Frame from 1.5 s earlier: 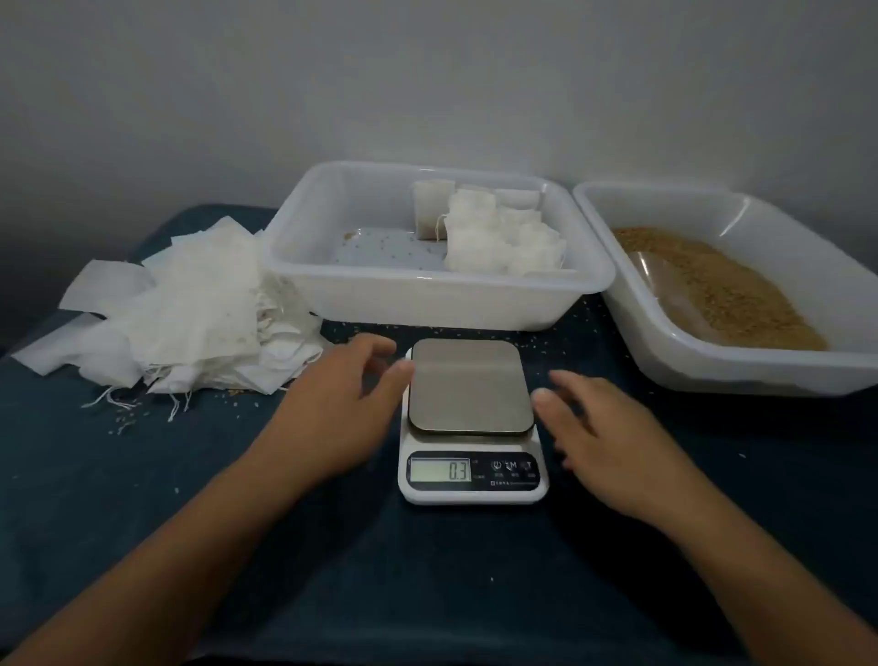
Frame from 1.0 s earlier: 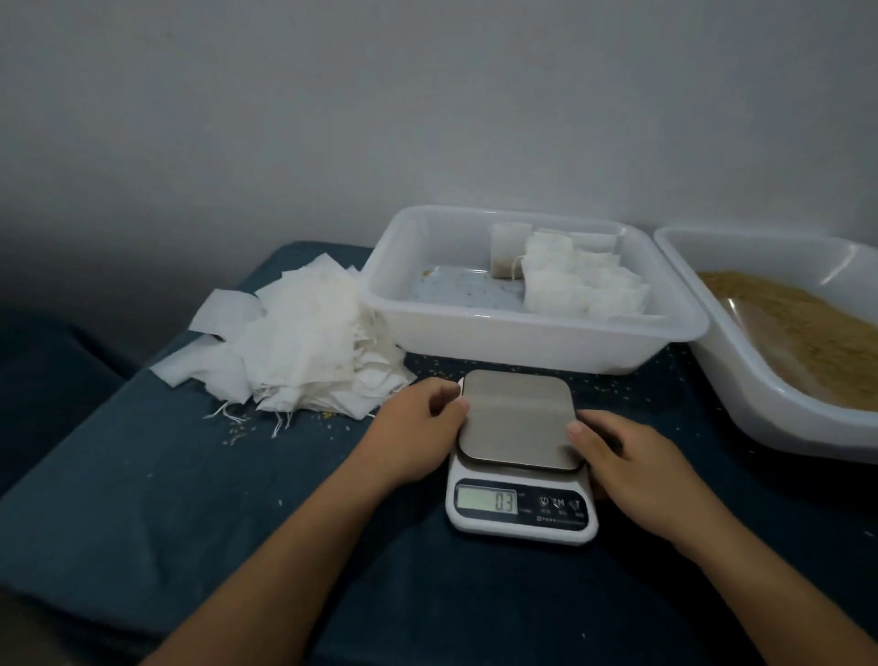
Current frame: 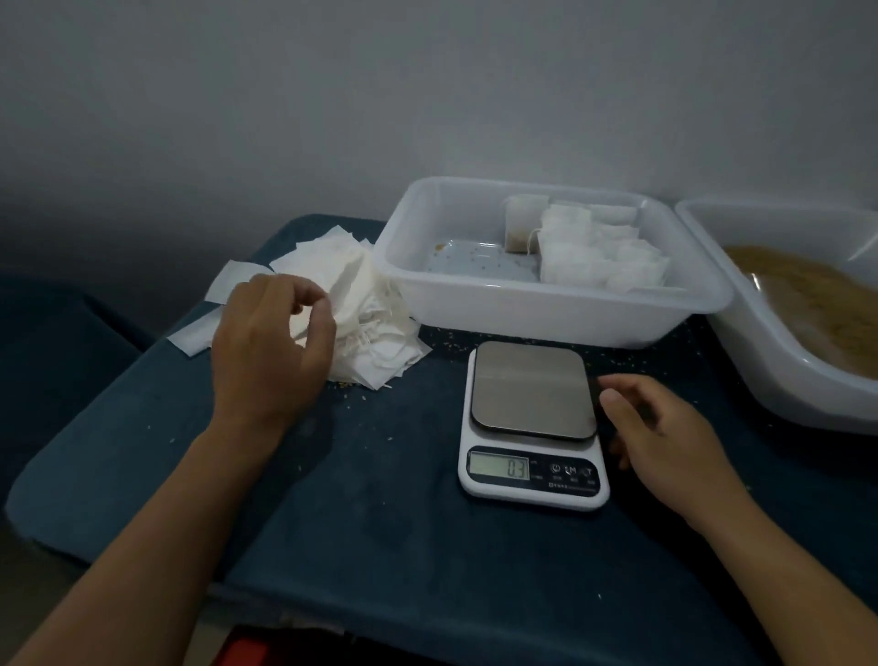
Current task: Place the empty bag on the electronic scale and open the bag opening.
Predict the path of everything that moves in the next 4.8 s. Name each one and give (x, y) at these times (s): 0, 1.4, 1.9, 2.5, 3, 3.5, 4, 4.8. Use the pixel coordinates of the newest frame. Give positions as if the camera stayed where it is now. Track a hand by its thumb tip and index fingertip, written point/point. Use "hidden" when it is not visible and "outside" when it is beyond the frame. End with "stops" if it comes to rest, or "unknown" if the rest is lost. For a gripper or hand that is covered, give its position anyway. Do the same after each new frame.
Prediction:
white drawstring filter bag: (318, 305) (587, 334) (563, 327) (584, 353) (657, 341) (650, 319) (641, 320) (618, 346)
left hand: (313, 305)/(312, 308) (544, 307)/(556, 306) (532, 327)/(536, 321) (582, 337)/(583, 330) (653, 327)/(662, 318) (628, 301)/(645, 289) (621, 296)/(637, 283) (619, 330)/(635, 313)
right hand: (606, 395)/(594, 385) (624, 328)/(612, 321) (630, 332)/(639, 335) (591, 358)/(596, 363) (673, 330)/(670, 344) (615, 494)/(599, 470) (608, 497)/(590, 470) (663, 335)/(667, 318)

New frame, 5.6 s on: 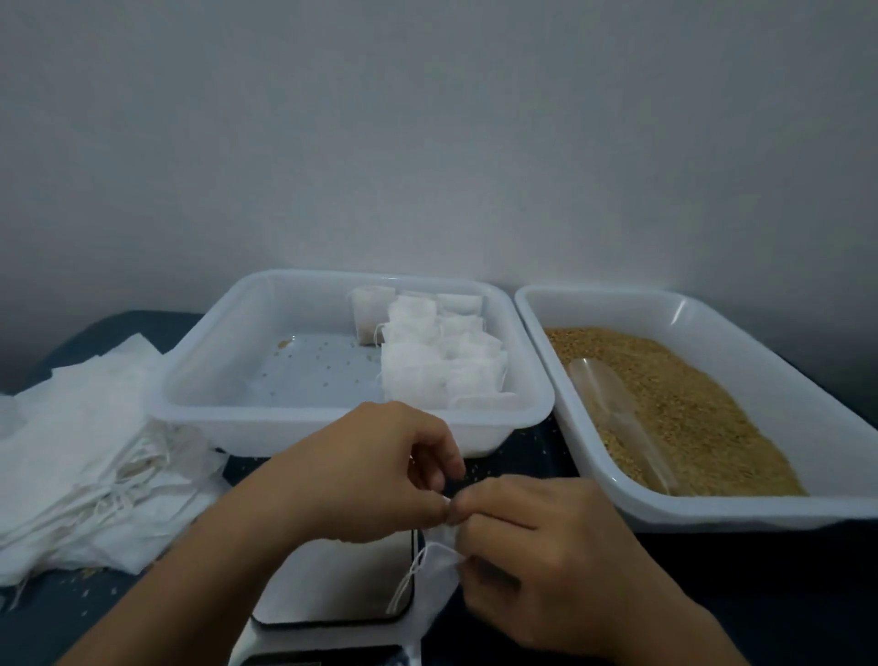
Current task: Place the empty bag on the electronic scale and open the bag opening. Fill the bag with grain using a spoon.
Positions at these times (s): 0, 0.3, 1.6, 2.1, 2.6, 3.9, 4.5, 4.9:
white drawstring filter bag: (438, 566) (438, 560) (468, 479) (465, 504) (461, 503) (395, 469) (408, 483) (412, 484)
clear plastic scoop: (620, 419) (620, 419) (611, 403) (716, 404) (671, 445) (533, 473) (506, 468) (502, 465)
left hand: (439, 502)/(461, 484) (454, 499)/(473, 456) (514, 517)/(495, 475) (517, 537)/(493, 485) (505, 541)/(485, 488) (429, 486)/(414, 463) (434, 512)/(423, 481) (441, 515)/(426, 481)
right hand: (463, 544)/(473, 551) (438, 569)/(441, 571) (612, 433)/(639, 447) (751, 414)/(772, 399) (686, 451)/(691, 456) (614, 511)/(599, 472) (568, 492)/(561, 456) (547, 483)/(542, 436)

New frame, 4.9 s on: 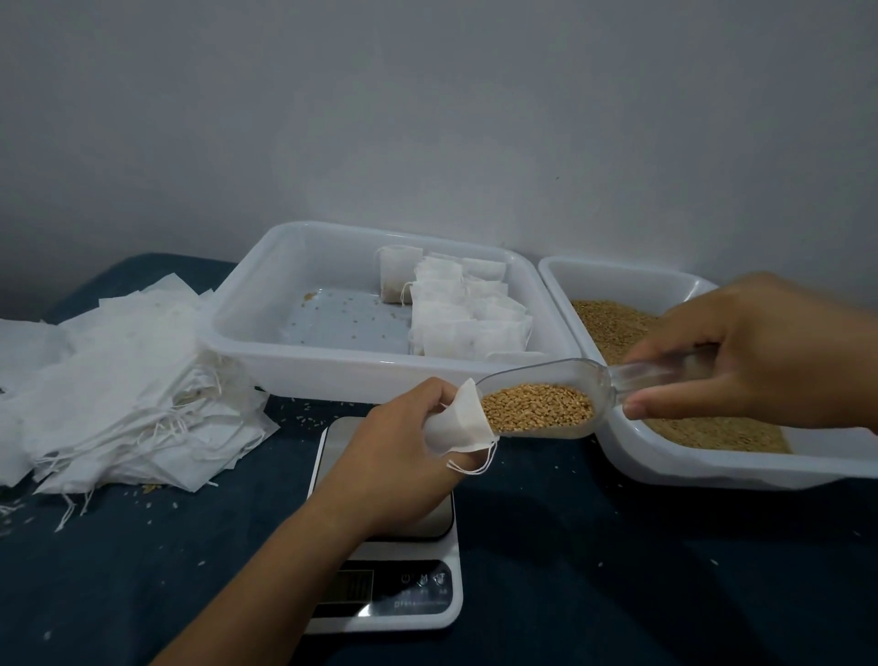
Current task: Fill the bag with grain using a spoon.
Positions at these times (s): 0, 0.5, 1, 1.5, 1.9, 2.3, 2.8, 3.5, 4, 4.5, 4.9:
white drawstring filter bag: (460, 422) (459, 421) (459, 418) (458, 417) (459, 418) (456, 415) (446, 391) (455, 410) (451, 404) (435, 413) (439, 400)
clear plastic scoop: (576, 393) (578, 389) (583, 386) (591, 381) (598, 386) (596, 391) (572, 341) (516, 276) (485, 304) (479, 312) (498, 294)
left hand: (487, 450)/(472, 420) (479, 448)/(471, 421) (487, 441)/(472, 420) (485, 438)/(471, 417) (483, 440)/(469, 418) (480, 431)/(468, 413) (484, 409)/(501, 394) (468, 394)/(499, 378) (440, 376)/(458, 381) (416, 406)/(433, 393) (454, 438)/(453, 406)
right hand: (622, 406)/(602, 375) (649, 398)/(602, 362) (646, 380)/(615, 362) (661, 382)/(623, 348) (676, 382)/(642, 351) (679, 405)/(640, 376) (624, 398)/(604, 386) (494, 374)/(513, 373) (479, 389)/(506, 391) (460, 400)/(482, 398) (478, 379)/(497, 382)

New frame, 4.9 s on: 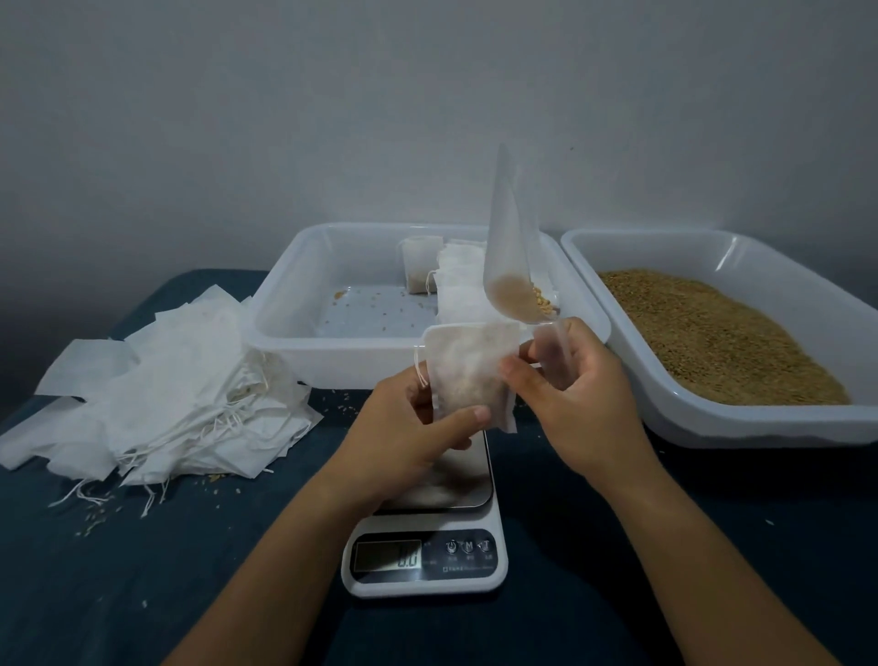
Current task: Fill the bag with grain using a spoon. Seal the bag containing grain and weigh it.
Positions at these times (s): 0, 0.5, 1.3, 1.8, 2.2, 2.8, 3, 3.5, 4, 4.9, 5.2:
white drawstring filter bag: (469, 378) (454, 371) (448, 390) (429, 431) (430, 432) (430, 432) (430, 432) (439, 397) (489, 307) (638, 257) (640, 264)
clear plastic scoop: (517, 268) (678, 287) (675, 355) stops
left hand: (486, 411)/(482, 382) (469, 402)/(463, 375) (441, 382)/(456, 375) (404, 416)/(397, 416) (360, 379)/(356, 387) (356, 385)/(356, 391) (361, 382)/(361, 388) (425, 387)/(413, 337) (509, 339)/(509, 322) (627, 274)/(614, 278) (632, 277)/(617, 279)
right hand: (504, 352)/(523, 353) (678, 333)/(706, 318) (454, 388)/(450, 375) (442, 410)/(454, 365) (504, 383)/(502, 392) (493, 388)/(491, 396) (471, 379)/(466, 393) (460, 355)/(465, 360) (548, 225)/(545, 203) (677, 234)/(638, 256) (696, 227)/(653, 257)

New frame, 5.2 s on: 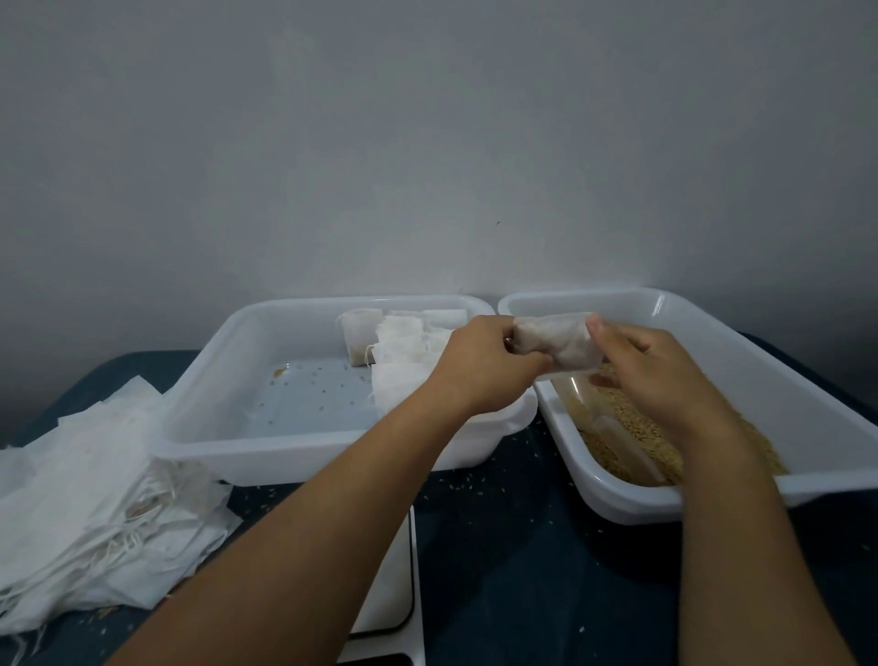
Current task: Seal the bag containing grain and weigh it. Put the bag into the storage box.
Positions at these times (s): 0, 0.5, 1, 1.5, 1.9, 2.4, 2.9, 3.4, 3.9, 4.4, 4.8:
white drawstring filter bag: (554, 342) (549, 348) (530, 342) (399, 434) (336, 479) (360, 515) (370, 527) (370, 527) (372, 527) (282, 439) (322, 338)
left hand: (545, 357)/(533, 358) (533, 363)/(530, 361) (529, 370)/(527, 361) (392, 415)/(400, 414) (317, 471)/(330, 463) (321, 498)/(312, 493) (293, 491)/(290, 483) (279, 496)/(274, 494) (277, 496)/(277, 490) (283, 500)/(280, 498) (281, 499)/(283, 495)
right hand: (594, 311)/(567, 334) (594, 310)/(566, 344) (563, 307)/(557, 319) (407, 389)/(404, 355) (364, 479)/(361, 492) (379, 493)/(377, 513) (414, 472)/(414, 478) (428, 477)/(423, 488) (386, 475)/(388, 497) (283, 378)/(283, 394) (330, 309)/(328, 318)

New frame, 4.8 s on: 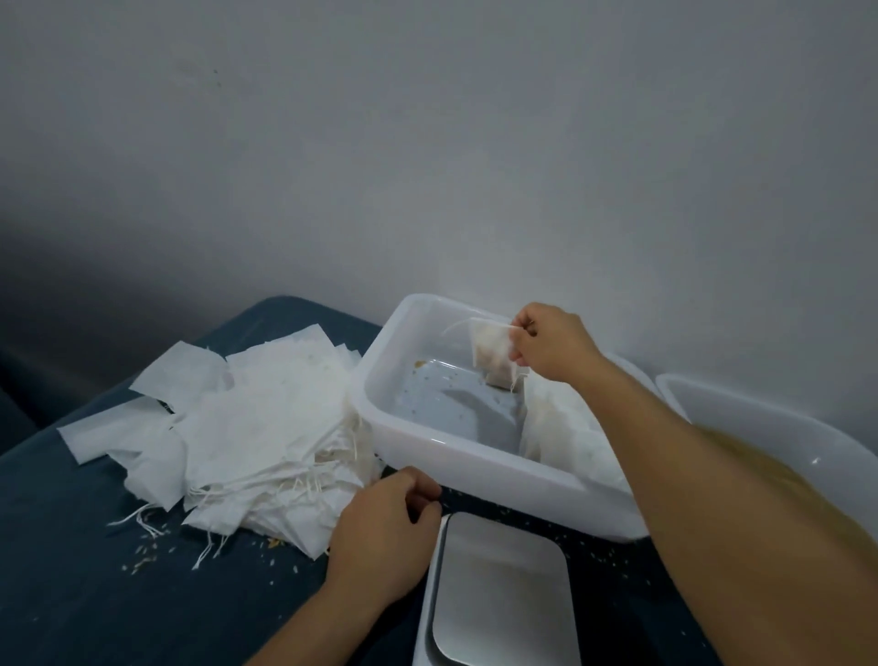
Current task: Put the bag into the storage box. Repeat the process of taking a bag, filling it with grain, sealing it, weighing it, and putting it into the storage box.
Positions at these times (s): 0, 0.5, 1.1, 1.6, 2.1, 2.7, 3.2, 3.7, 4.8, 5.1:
white drawstring filter bag: (497, 353) (507, 365) stops
white drawstring filter bag: hidden hidden hidden (224, 464) (562, 510) (593, 518) (657, 490) (644, 511) (629, 550) (612, 550)
bunch of empty white filter bags: hidden hidden hidden hidden outside outside outside (227, 403) hidden hidden
left hand: (435, 499)/(442, 496) (438, 501)/(444, 496) (420, 492)/(424, 512) (422, 514)/(409, 480) (446, 459)/(450, 482) (595, 659)/(582, 586) (556, 615)/(536, 627) (251, 384)/(209, 365) (598, 553)/(609, 565) (590, 551)/(610, 565)
right hand: (517, 329)/(513, 337) (530, 347)/(539, 334) (262, 445)/(246, 398) (245, 434)/(257, 440) (633, 525)/(619, 531) (632, 526)/(622, 536) (689, 517)/(672, 503) (659, 520)/(677, 531) (602, 562)/(596, 575) (591, 565)/(588, 576)

